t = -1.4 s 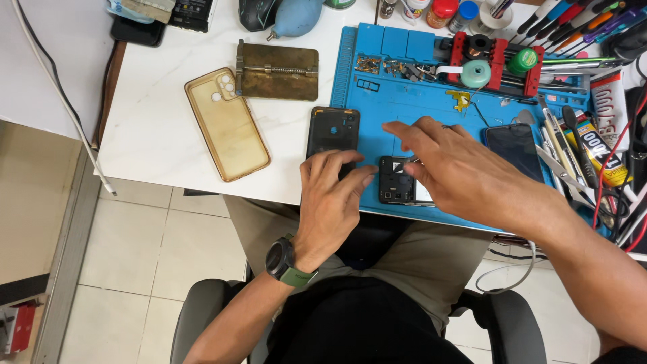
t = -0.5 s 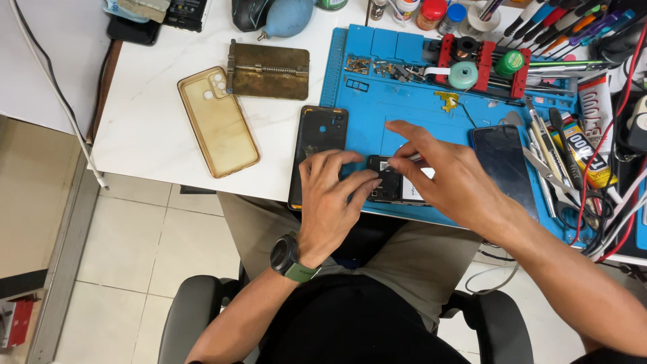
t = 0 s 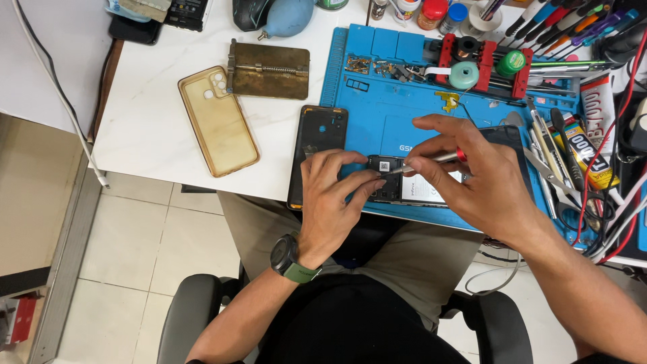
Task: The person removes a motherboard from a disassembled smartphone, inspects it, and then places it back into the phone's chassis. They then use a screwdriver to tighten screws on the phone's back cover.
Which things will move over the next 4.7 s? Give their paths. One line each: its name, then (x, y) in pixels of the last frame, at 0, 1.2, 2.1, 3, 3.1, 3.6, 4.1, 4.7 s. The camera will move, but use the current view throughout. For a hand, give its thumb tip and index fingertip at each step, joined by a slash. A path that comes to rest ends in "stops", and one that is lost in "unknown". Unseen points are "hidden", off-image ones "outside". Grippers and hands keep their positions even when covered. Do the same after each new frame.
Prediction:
silver screwdriver with red cap: (430, 162) (421, 155) (415, 155) (341, 143) (344, 144) (451, 153) (445, 162) (444, 163)
small shiny rectangular plate: hidden (316, 164) (313, 173) (312, 184) (315, 185) (315, 173) (314, 161) (314, 161)
left hand: (378, 179)/(379, 179) (305, 154)/(308, 142) (311, 180)/(314, 178) (319, 207)/(322, 186) (316, 202)/(311, 180) (371, 182)/(373, 177) (390, 190)/(388, 185) (387, 183)/(390, 179)
right hand: (414, 167)/(419, 124) (407, 160)/(406, 128) (409, 163)/(392, 121) (341, 134)/(335, 109) (347, 135)/(341, 109) (453, 133)/(469, 121) (446, 143)/(462, 136) (446, 144)/(461, 137)

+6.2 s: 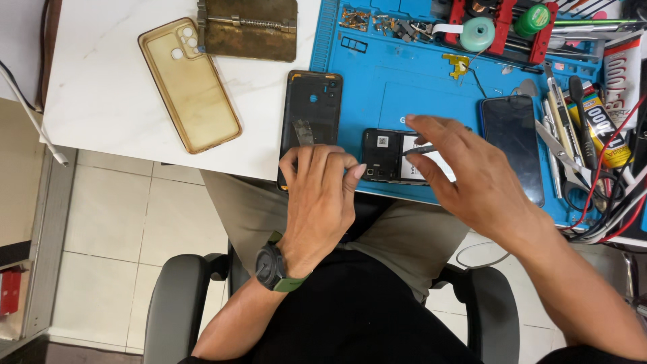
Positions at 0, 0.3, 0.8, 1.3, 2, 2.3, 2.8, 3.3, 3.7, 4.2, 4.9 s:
silver screwdriver with red cap: (429, 149) (424, 146) (408, 150) (411, 151) (418, 146) (419, 146) (427, 143) (434, 145) (437, 146) (443, 228) (437, 202)
left hand: (359, 167)/(353, 172) (338, 176)/(354, 176) (351, 173)/(358, 171) (372, 173)/(363, 172) (368, 170)/(363, 169) (362, 167)/(363, 166) (373, 171)/(371, 169) (372, 174)/(376, 176) (372, 184)/(373, 184) (379, 205)/(384, 207) (375, 197)/(373, 197)
right hand: (411, 161)/(408, 121) (414, 157)/(405, 98) (409, 147)/(404, 108) (410, 149)/(399, 118) (404, 141)/(400, 121) (409, 147)/(389, 113) (418, 156)/(398, 107) (426, 134)/(424, 110) (418, 150)/(419, 115) (435, 228)/(460, 187) (432, 209)/(451, 170)

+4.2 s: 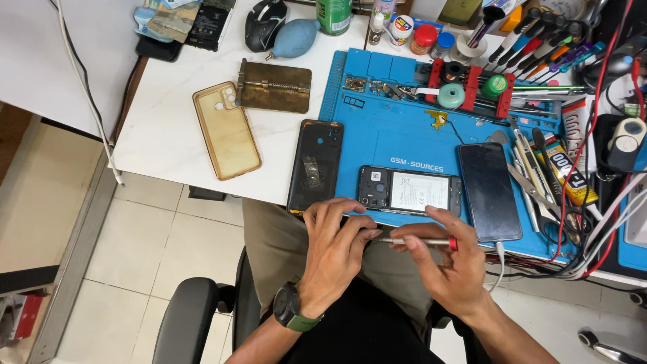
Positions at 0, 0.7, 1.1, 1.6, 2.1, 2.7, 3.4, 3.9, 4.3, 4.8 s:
silver screwdriver with red cap: (418, 242) (414, 221) (423, 185) (389, 147) (389, 149) (387, 149) (376, 158) (382, 158) (391, 147) (387, 143)
left hand: (368, 226)/(372, 227) (366, 219)/(364, 219) (381, 220)/(364, 182) (406, 225)/(384, 183) (404, 223)/(383, 185) (401, 226)/(381, 189) (399, 223)/(383, 188) (399, 225)/(382, 190) (317, 173)/(307, 152) (305, 176)/(309, 174)
right hand: (412, 243)/(428, 208) (411, 228)/(423, 195) (411, 186)/(428, 159) (381, 151)/(378, 120) (376, 155)/(372, 124) (388, 156)/(363, 105) (368, 144)/(362, 131) (375, 140)/(365, 128) (381, 155)/(366, 125) (381, 149)/(371, 112)

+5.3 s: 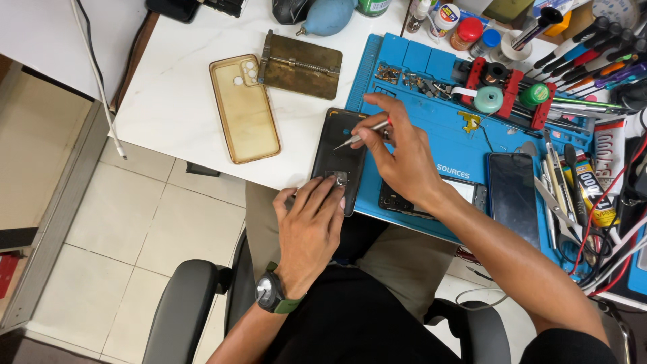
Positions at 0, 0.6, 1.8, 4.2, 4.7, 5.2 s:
silver screwdriver with red cap: (363, 134) (362, 139) (430, 176) (405, 168) (401, 169) (406, 174)
small shiny rectangular plate: (337, 179) (338, 190) (334, 159) stops
left hand: (342, 198)/(345, 189) (341, 205)/(344, 197) (378, 192)/(378, 183) (552, 47)/(549, 45) unknown
right hand: (367, 131)/(366, 99) (366, 134)/(364, 105) (435, 166)/(449, 145) (411, 177)/(388, 141) (406, 179)/(386, 138) (408, 179)/(397, 152)

